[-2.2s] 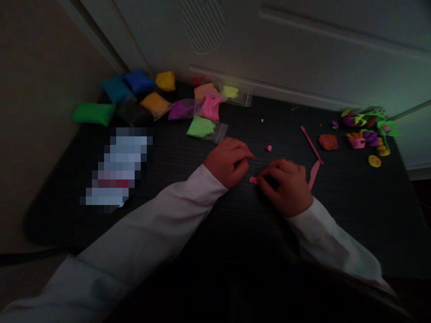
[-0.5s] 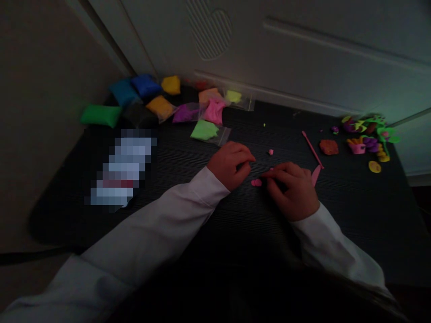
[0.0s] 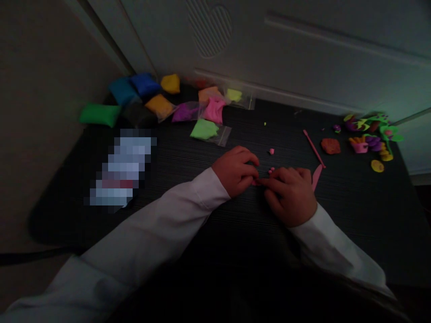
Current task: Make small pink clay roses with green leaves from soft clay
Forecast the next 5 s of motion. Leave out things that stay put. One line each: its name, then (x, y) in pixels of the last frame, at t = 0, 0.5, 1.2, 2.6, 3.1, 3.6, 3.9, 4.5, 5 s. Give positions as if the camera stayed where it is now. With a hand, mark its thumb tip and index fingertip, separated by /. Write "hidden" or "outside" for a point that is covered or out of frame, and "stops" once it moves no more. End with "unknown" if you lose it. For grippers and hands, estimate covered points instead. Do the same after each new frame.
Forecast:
small pink clay piece: (270, 171) (270, 171) (270, 171) (270, 171) (270, 171) (270, 172) (270, 171) (264, 183) (263, 182)
right hand: (266, 189)/(259, 183) (265, 188)/(257, 184) (268, 189)/(260, 186) (270, 187)/(263, 184) (268, 191)/(260, 187) (277, 177)/(273, 170) (275, 176)/(272, 171) (270, 187)/(265, 181) (274, 196)/(264, 182)

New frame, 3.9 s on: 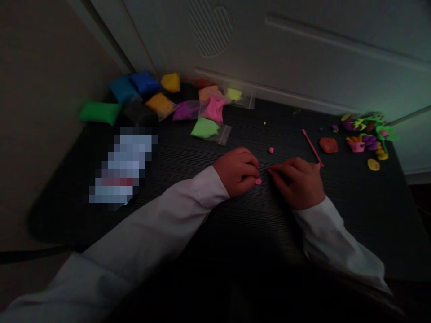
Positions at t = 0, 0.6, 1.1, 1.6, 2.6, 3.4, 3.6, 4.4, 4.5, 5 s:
small pink clay piece: (269, 170) (264, 181) stops
right hand: (274, 174)/(271, 169) (270, 185)/(264, 179) (273, 194)/(263, 180) (273, 196)/(264, 181) (273, 192)/(265, 178) (272, 193)/(264, 178) (273, 192)/(265, 180) (275, 191)/(268, 179) stops

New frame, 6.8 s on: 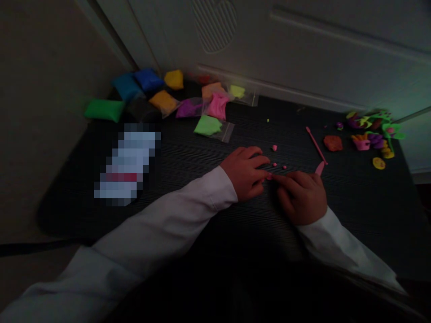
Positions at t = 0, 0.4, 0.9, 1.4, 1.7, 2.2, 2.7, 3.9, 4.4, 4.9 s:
left hand: (264, 182)/(271, 176) (263, 175)/(265, 169) stops

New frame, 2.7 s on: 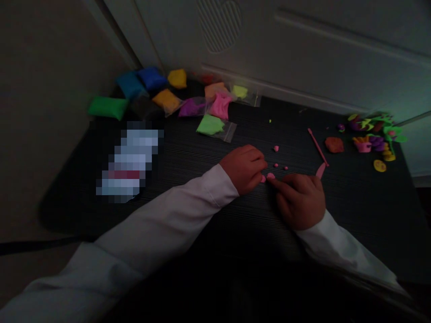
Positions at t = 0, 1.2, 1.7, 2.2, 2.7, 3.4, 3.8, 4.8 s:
right hand: (279, 192)/(270, 178) (277, 182)/(273, 171) (278, 183)/(271, 171) (278, 184)/(271, 171) (278, 185)/(270, 174) (279, 187)/(270, 175) (281, 183)/(273, 170) (276, 177)/(273, 172)

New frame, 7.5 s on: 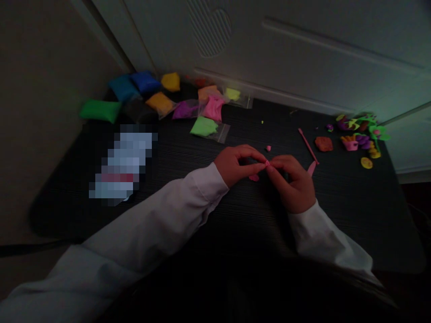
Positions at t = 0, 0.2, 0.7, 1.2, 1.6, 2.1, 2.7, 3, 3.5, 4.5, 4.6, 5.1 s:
small pink clay piece: (267, 164) (267, 163) (267, 167) (274, 168) (272, 161) (273, 175) (271, 172) (278, 173) (273, 175) (269, 172) (269, 176) (272, 178)
left hand: (265, 168)/(268, 164) (264, 164)/(264, 162) (264, 169)/(264, 153) (264, 161)/(266, 156) (263, 161)/(265, 157) (263, 160)/(265, 156) (260, 156)/(263, 154) stops
right hand: (269, 171)/(266, 167) (270, 172)/(264, 165) (269, 176)/(266, 164) (275, 173)/(273, 169) (277, 171)/(275, 156) (273, 175)/(276, 174) (271, 175)/(275, 168) (280, 171)/(276, 175) (271, 177)/(274, 176) (275, 176)/(273, 168) (271, 178)/(273, 171) (269, 180)/(271, 176)

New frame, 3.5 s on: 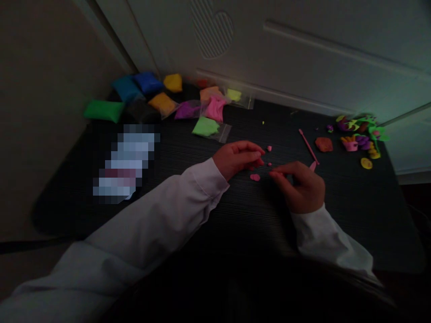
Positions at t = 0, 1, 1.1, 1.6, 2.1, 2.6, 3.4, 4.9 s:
right hand: (272, 176)/(275, 175) (275, 175)/(274, 168) (272, 178)/(274, 171) (269, 179)/(271, 175) (268, 181)/(276, 178) (277, 175)/(271, 165) (274, 176)/(271, 170) (273, 176)/(271, 170)

